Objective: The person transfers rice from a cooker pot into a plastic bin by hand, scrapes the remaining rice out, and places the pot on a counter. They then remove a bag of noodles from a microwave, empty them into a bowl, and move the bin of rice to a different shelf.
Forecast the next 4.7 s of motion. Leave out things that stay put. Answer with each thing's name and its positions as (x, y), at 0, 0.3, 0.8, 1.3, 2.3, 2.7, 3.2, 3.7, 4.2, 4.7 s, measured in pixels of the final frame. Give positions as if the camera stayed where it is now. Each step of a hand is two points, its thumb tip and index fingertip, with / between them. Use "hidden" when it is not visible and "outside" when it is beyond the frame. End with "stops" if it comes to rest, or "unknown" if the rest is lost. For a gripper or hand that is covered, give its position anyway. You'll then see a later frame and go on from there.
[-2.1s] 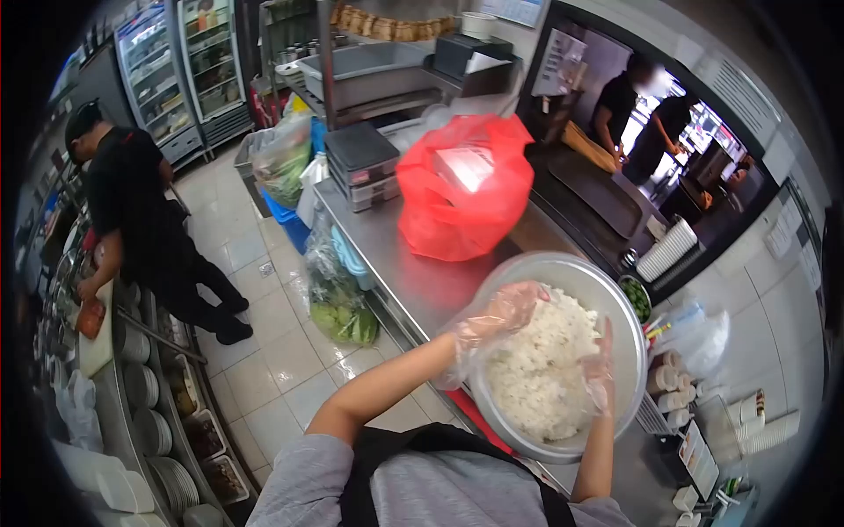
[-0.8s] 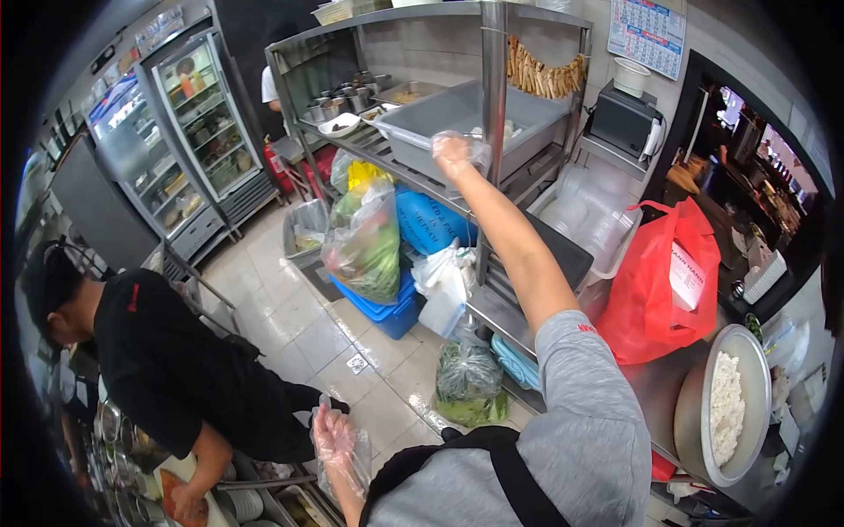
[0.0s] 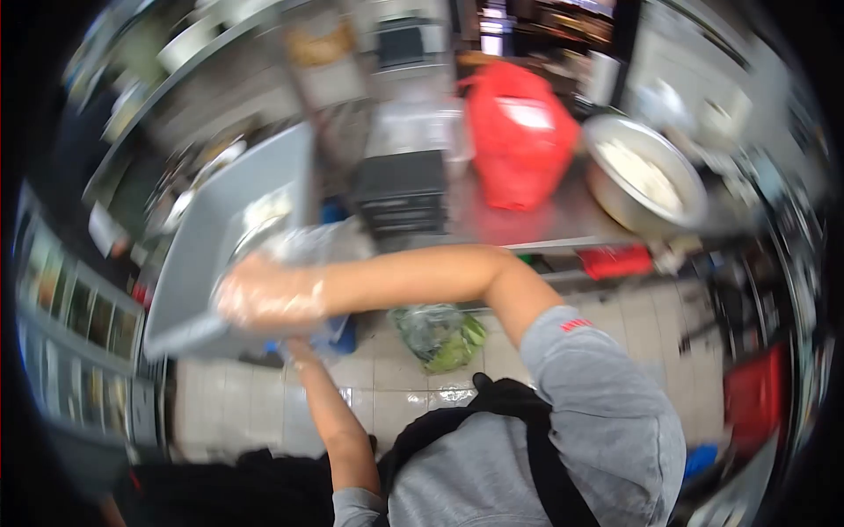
gray plastic bin: (237, 244) (267, 287) (490, 250) (706, 247) (716, 214) stops
small steel bowl: (257, 244) (312, 287) (634, 287) (754, 281) (743, 216) (736, 209) (720, 207) (709, 159) stops
left hand: (263, 303)/(269, 292) (320, 300)/(329, 291) (610, 273)/(614, 269) (713, 270)/(715, 274) (723, 240)/(721, 248) (739, 202)/(736, 205) (710, 194)/(707, 187) (698, 158)/(694, 153) stops
right hand: (245, 323)/(249, 317) (340, 376)/(344, 360) (698, 367)/(704, 353) (781, 329)/(786, 323) (728, 223)/(728, 219) (730, 191)/(732, 194) (732, 200)/(727, 195) (717, 188)/(713, 182) (717, 192)/(710, 191) (714, 221)/(705, 204)

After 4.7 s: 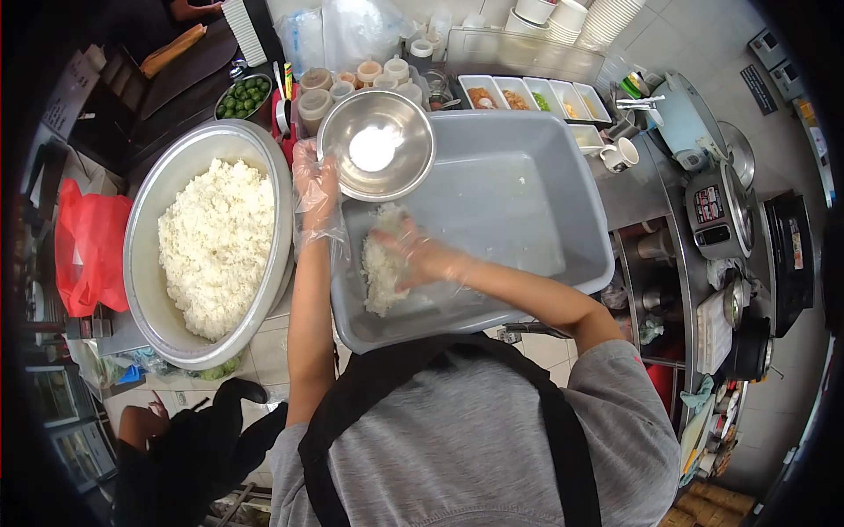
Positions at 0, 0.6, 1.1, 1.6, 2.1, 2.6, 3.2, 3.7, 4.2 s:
large metal rice cooker pot: (207, 245) (207, 245) (207, 245) (207, 245) (219, 242) (227, 261) (169, 219) (229, 139) (249, 112)
small steel bowl: (376, 145) (377, 143) (518, 194) (528, 203) stops
mound of cooked white rice: (216, 248) (216, 248) (216, 248) (216, 248) (216, 248) (228, 265) (161, 222) (248, 147) (289, 144)
left hand: (332, 154)/(323, 146) (333, 155)/(323, 149) (505, 171)/(496, 164) (339, 110)/(343, 90) (159, 341)/(164, 348) (161, 374)/(165, 355) (116, 429)/(91, 407) (144, 338)/(111, 328) (177, 298)/(125, 301)
right hand: (401, 283)/(379, 244) (372, 259)/(369, 229) (367, 266)/(356, 219) (402, 205)/(392, 187) (300, 184)/(309, 163) (237, 147)/(248, 146) outside/(282, 22) (434, 4)/outside (467, 1)/(444, 1)

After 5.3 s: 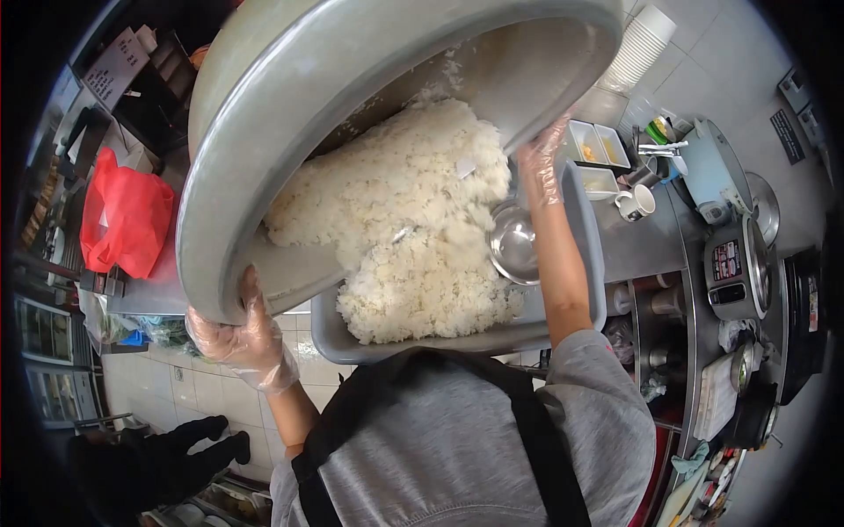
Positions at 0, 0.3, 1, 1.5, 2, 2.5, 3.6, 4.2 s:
large metal rice cooker pot: (389, 132) (438, 138) (480, 128) (497, 89) (422, 19) (165, 164) (198, 266) (194, 264)
mound of cooked white rice: (409, 224) (429, 276) (421, 258) stops
left hand: (247, 276)/(213, 270) (280, 297)/(245, 294) (271, 280)/(255, 298) (296, 242)/(264, 250) (184, 117)/(168, 121) (91, 211)/(95, 192) (148, 319)/(149, 313) (153, 313)/(152, 308)
right hand: (576, 101)/(547, 83) (599, 124)/(579, 107) (616, 163)/(602, 143) (623, 149)/(612, 130) (640, 79)/(630, 61) outside (219, 211)/(224, 207) (215, 251)/(226, 259)

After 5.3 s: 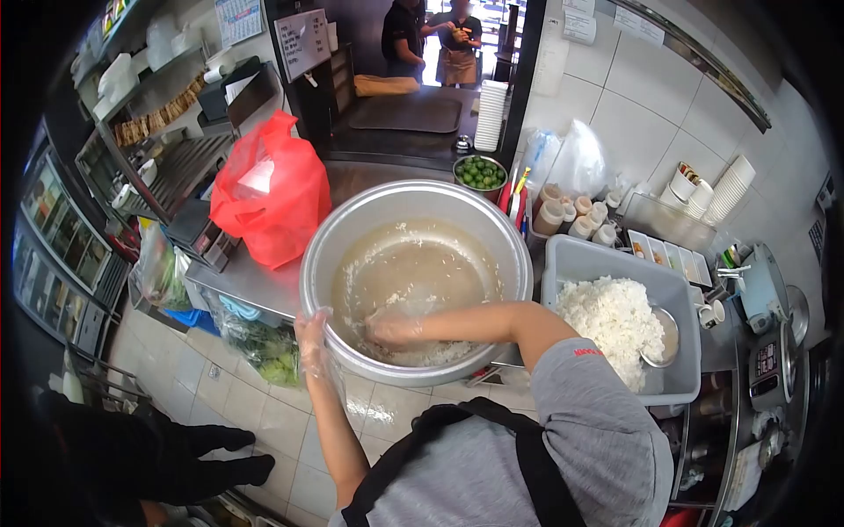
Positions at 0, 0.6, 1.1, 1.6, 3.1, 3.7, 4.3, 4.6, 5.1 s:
right hand: (381, 340)/(381, 338) (389, 333)/(390, 330) (395, 332)/(388, 331) (400, 326)/(393, 324) (404, 314)/(397, 314) (405, 312)/(406, 308) (416, 309)/(416, 305) (440, 325)/(446, 321) (440, 321)/(451, 319)

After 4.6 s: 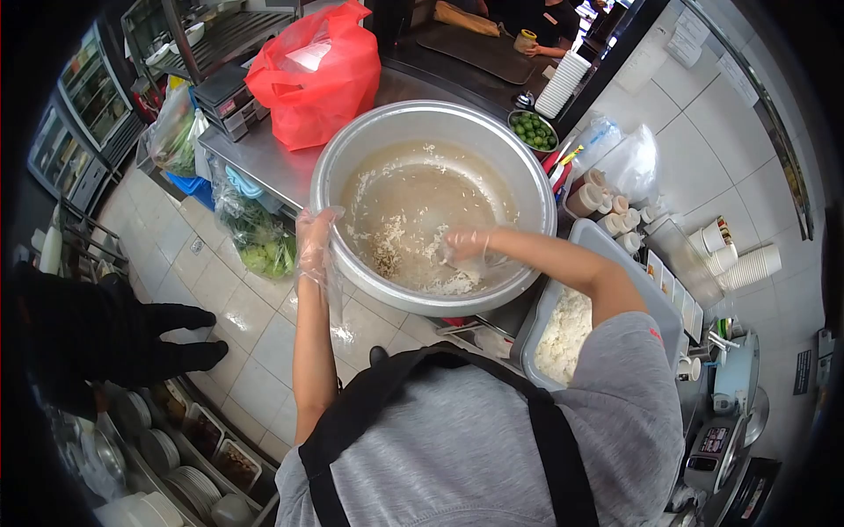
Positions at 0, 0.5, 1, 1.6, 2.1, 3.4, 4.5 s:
left hand: (336, 212)/(330, 206) (335, 208)/(326, 200) (331, 205)/(320, 200) (333, 208)/(330, 203) (329, 205)/(330, 203) (623, 293)/(611, 290) (604, 308)/(619, 285)
right hand: (442, 259)/(449, 258) (444, 255)/(455, 257) (438, 256)/(443, 257) (456, 278)/(455, 275) (379, 271)/(380, 257) (621, 308)/(623, 289) (623, 304)/(647, 284)

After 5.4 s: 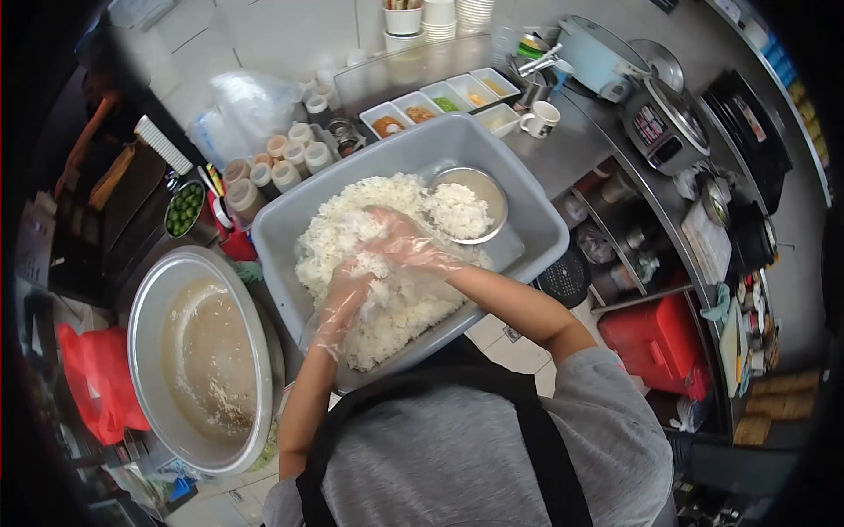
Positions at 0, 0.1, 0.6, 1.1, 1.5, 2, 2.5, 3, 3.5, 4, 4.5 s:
left hand: (382, 276)/(379, 258) (378, 270)/(371, 252) (370, 286)/(354, 226) (342, 257)/(312, 204) (336, 241)/(336, 222) (336, 324)/(332, 290) (270, 513)/(259, 490) outside outside (171, 502)/(174, 504) (161, 473)/(160, 475)
right hand: (361, 247)/(368, 211) (360, 236)/(370, 205) (385, 273)/(360, 215) (404, 280)/(361, 202) (354, 252)/(340, 189) (326, 364)/(263, 312) (264, 522)/(218, 505) outside outside (156, 499)/(159, 500) (159, 499)/(159, 494)

